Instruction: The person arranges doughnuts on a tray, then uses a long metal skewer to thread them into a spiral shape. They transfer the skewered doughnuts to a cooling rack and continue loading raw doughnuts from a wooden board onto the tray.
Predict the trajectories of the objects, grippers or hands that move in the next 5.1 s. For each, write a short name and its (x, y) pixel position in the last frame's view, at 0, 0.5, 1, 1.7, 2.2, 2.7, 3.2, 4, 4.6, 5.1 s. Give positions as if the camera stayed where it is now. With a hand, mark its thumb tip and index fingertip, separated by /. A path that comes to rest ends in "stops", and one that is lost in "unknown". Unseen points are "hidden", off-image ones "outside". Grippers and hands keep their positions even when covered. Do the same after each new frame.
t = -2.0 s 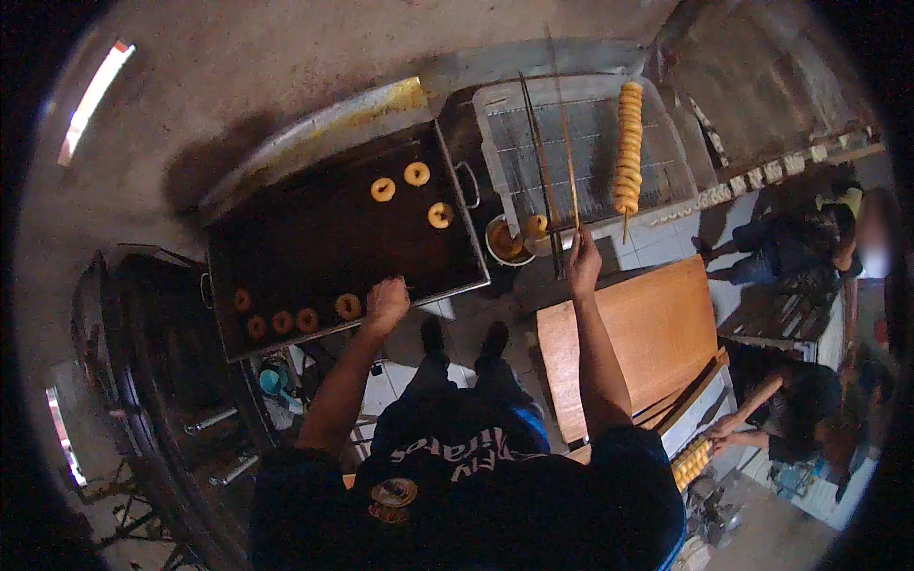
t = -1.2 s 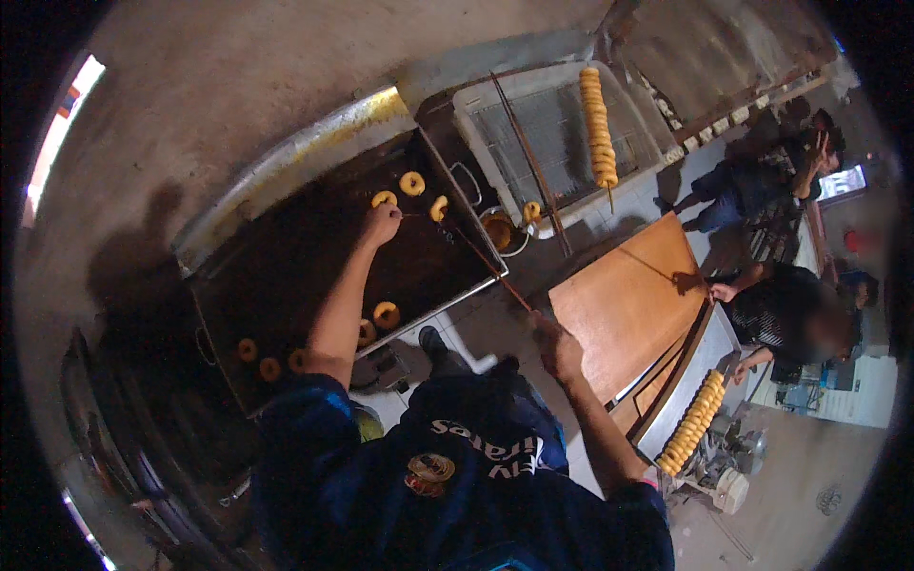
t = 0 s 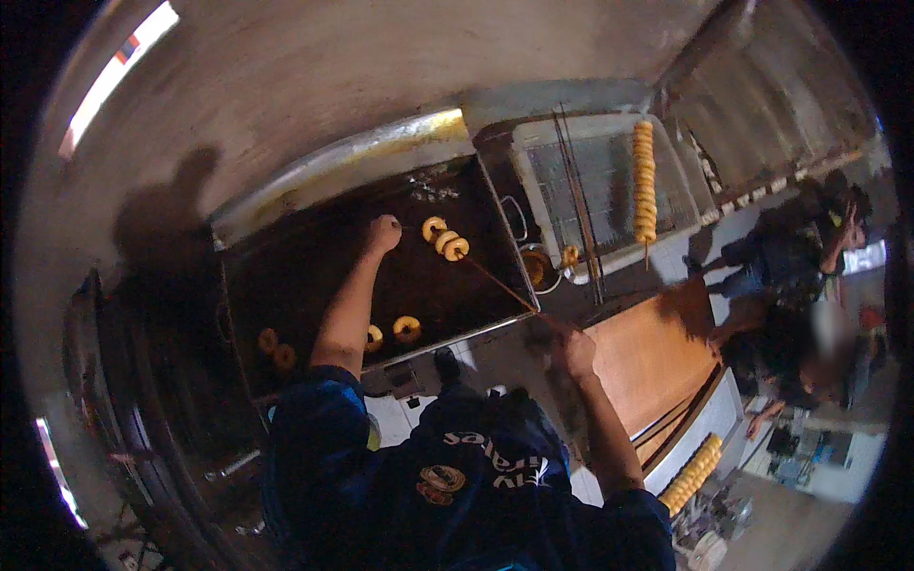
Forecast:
long skewer: (488, 276) (500, 313) (479, 316) (435, 324) (399, 337) (364, 349) (337, 357) (314, 327) (301, 273) (435, 231)
thin wooden frying sticks: (398, 224) (393, 328) hidden hidden hidden hidden hidden (222, 361) (200, 266) (336, 223)
left hand: (393, 222)/(392, 223) (394, 323)/(394, 321) (370, 338)/(366, 335) (350, 345)/(340, 342) (314, 363)/(314, 362) (290, 374)/(289, 367) (261, 374)/(258, 373) (233, 363)/(233, 362) (220, 278)/(220, 277) (331, 253)/(332, 246)
right hand: (554, 336)/(548, 320) (594, 317)/(585, 308) (584, 288)/(570, 284) (529, 292)/(514, 290) (492, 301)/(479, 298) (454, 308)/(439, 304) (426, 317)/(415, 314) (406, 306)/(399, 300) (400, 286)/(388, 275) (495, 293)/(493, 285)

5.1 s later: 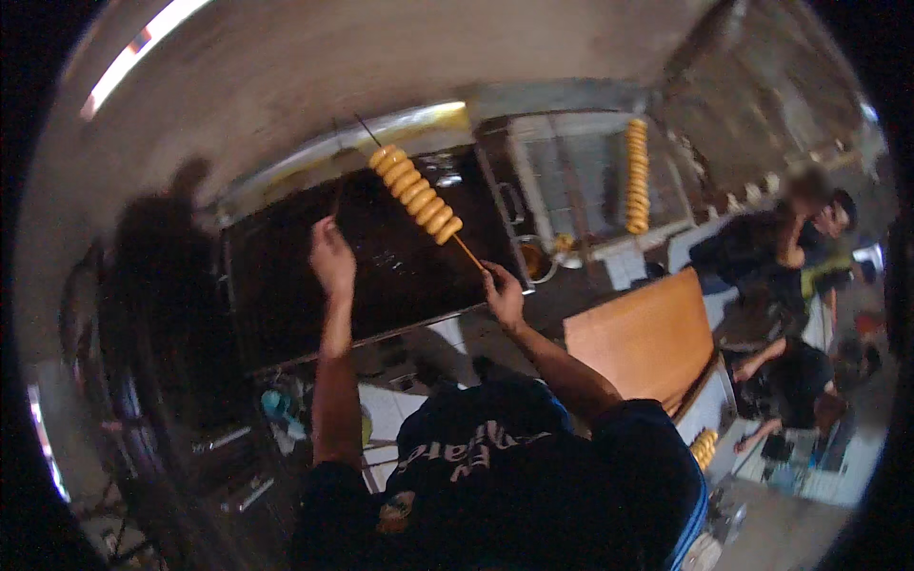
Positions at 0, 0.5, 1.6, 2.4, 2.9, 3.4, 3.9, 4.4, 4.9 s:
long skewer: (430, 208) (611, 174) (568, 226) stops
thin wooden frying sticks: (337, 193) (295, 422) (357, 560) outside stops
floured wooden board: hidden hidden outside outside outside outside (357, 526) (324, 463) (328, 465)
left hand: (328, 227)/(329, 222) (323, 420)/(312, 413) (355, 524)/(351, 523) outside outside outside outside (342, 567)/(324, 559) outside/(322, 559)
right hand: (486, 272)/(484, 265) (599, 226)/(605, 225) (419, 455)/(406, 447) (443, 528)/(447, 527) outside (449, 568)/(454, 558) (425, 473)/(431, 468) (344, 397)/(330, 384) (317, 352)/(296, 348)

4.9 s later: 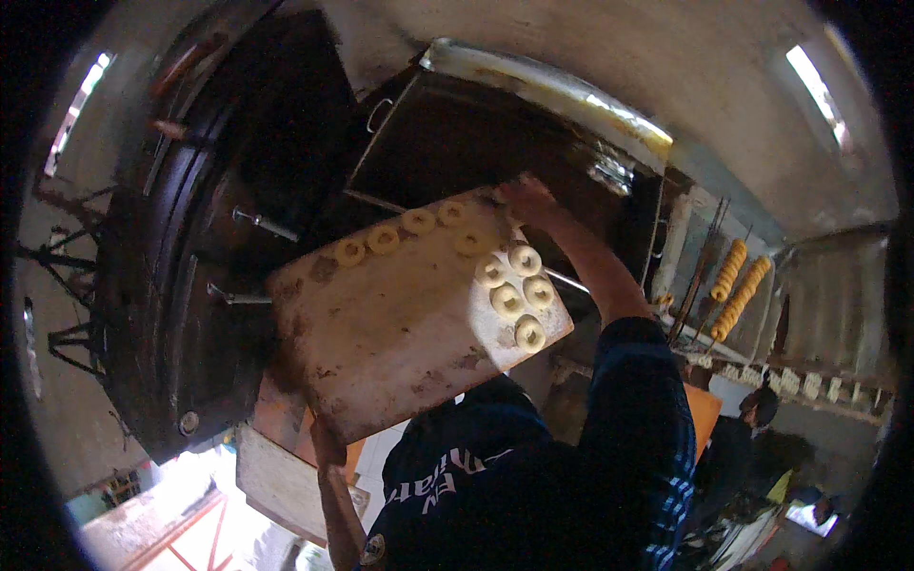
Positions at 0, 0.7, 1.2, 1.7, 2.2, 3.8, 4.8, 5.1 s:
floured wooden board: (417, 311) (397, 319) (382, 328) (379, 313) (362, 317) (324, 508) outside outside
left hand: (313, 410)/(329, 398) (335, 409)/(359, 415) (360, 409)/(379, 405) (358, 412)/(363, 400) (341, 429)/(328, 410) (379, 557)/(384, 539) (339, 470)/(347, 465) (470, 439)/(483, 425)
right hand: (506, 211)/(492, 194) (469, 208)/(457, 192) (460, 200)/(462, 176) (419, 212)/(421, 184) (491, 239)/(471, 223) (435, 318)/(422, 305) (429, 469)/(431, 457) (572, 548)/(563, 538)

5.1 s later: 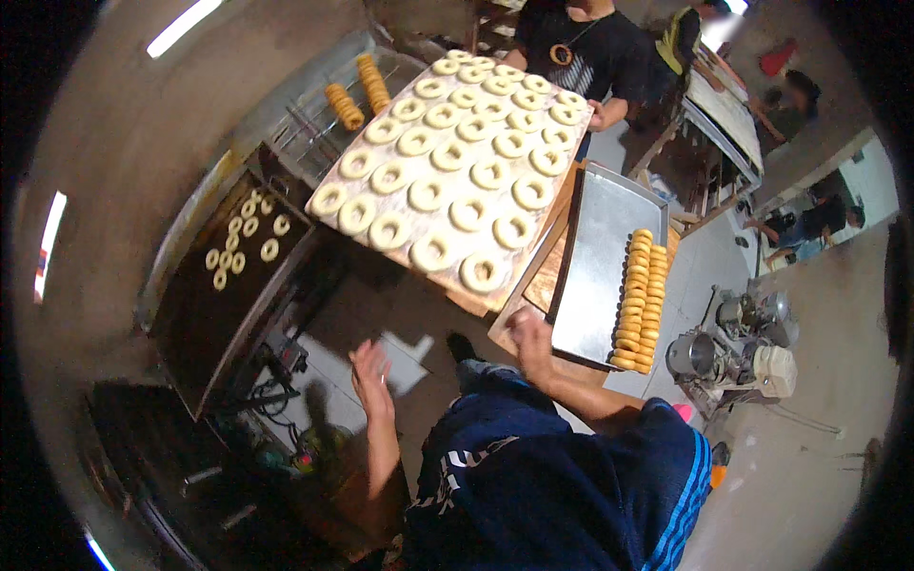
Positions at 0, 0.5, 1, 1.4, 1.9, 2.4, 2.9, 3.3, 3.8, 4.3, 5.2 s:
floured wooden board: (454, 174) (459, 166) (463, 175) (460, 189) (432, 187) (437, 181) (437, 173) (432, 164) (434, 173) (421, 167) (421, 171)
left hand: (351, 361)/(366, 348) (359, 261)/(381, 235) (457, 325)/(442, 295) (509, 328)/(472, 316) (478, 325)/(465, 319) (501, 289)/(488, 286) (502, 285)/(487, 279) (502, 291)/(488, 276) (479, 275)/(468, 266) (470, 266)/(460, 259) (472, 242)/(463, 244)
right hand: (516, 312)/(507, 318) (555, 161)/(535, 154) (520, 157)/(510, 158) (519, 122)/(510, 120) (359, 124)/(343, 130) (348, 121)/(334, 128) (360, 133)/(338, 140) (343, 99)/(334, 102) (355, 145)/(336, 151) (378, 169)/(349, 179) (358, 179)/(339, 188)

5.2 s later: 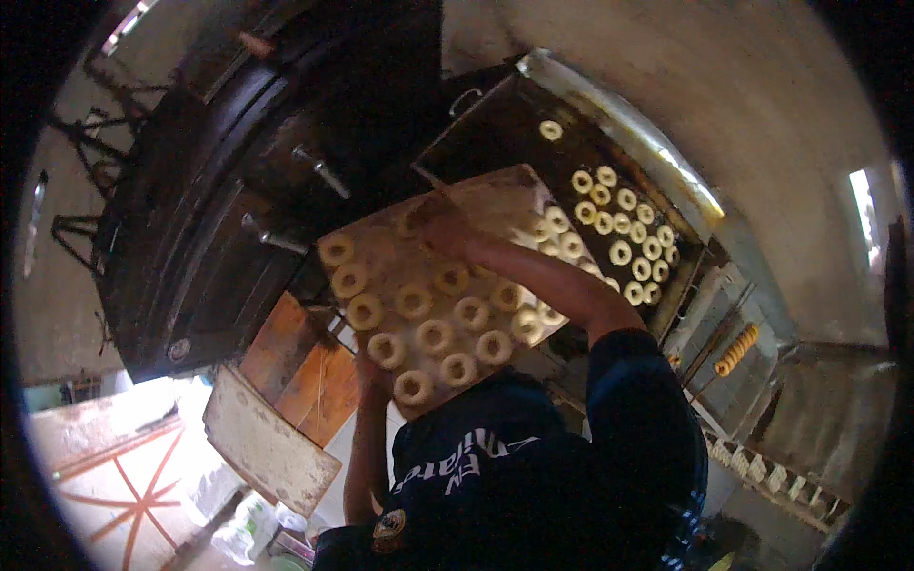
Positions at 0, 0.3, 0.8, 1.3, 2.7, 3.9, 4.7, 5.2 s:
floured wooden board: (446, 285) (429, 301) (459, 279) (421, 294) (420, 287) (430, 269) (431, 273) (403, 299)
left hand: (371, 335)/(385, 329) (339, 361)/(343, 350) (375, 333)/(391, 325) (316, 360)/(334, 348) (318, 350)/(339, 336) (339, 333)/(359, 324) (354, 332)/(370, 322) (314, 359)/(336, 351)
right hand: (432, 230)/(421, 216) (525, 191)/(527, 177) (397, 253)/(389, 234) (544, 200)/(535, 186) (502, 243)/(485, 230) (447, 301)/(424, 274) (419, 320)/(396, 291) (489, 222)/(481, 207)

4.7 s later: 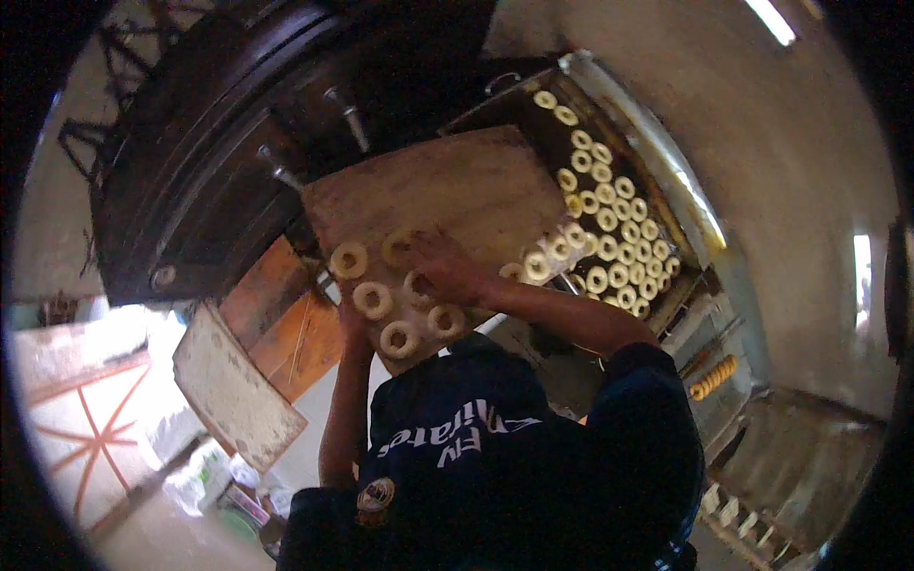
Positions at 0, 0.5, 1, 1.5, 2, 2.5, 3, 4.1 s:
floured wooden board: (436, 243) (403, 264) (423, 252) (409, 259) (400, 263) (418, 251) (418, 249) (271, 425)
left hand: (348, 290)/(365, 283) (302, 312)/(326, 307) (330, 308)/(335, 294) (297, 305)/(310, 288) (274, 316)/(287, 309) (300, 296)/(318, 281) (310, 290)/(327, 277) (272, 507)/(273, 489)
right hand: (417, 287)/(400, 254) (500, 203)/(494, 187) (446, 238)/(435, 219) (513, 263)/(496, 249) (532, 193)/(521, 172) (479, 276)/(456, 262) (451, 284)/(424, 278) (408, 329)/(394, 324)

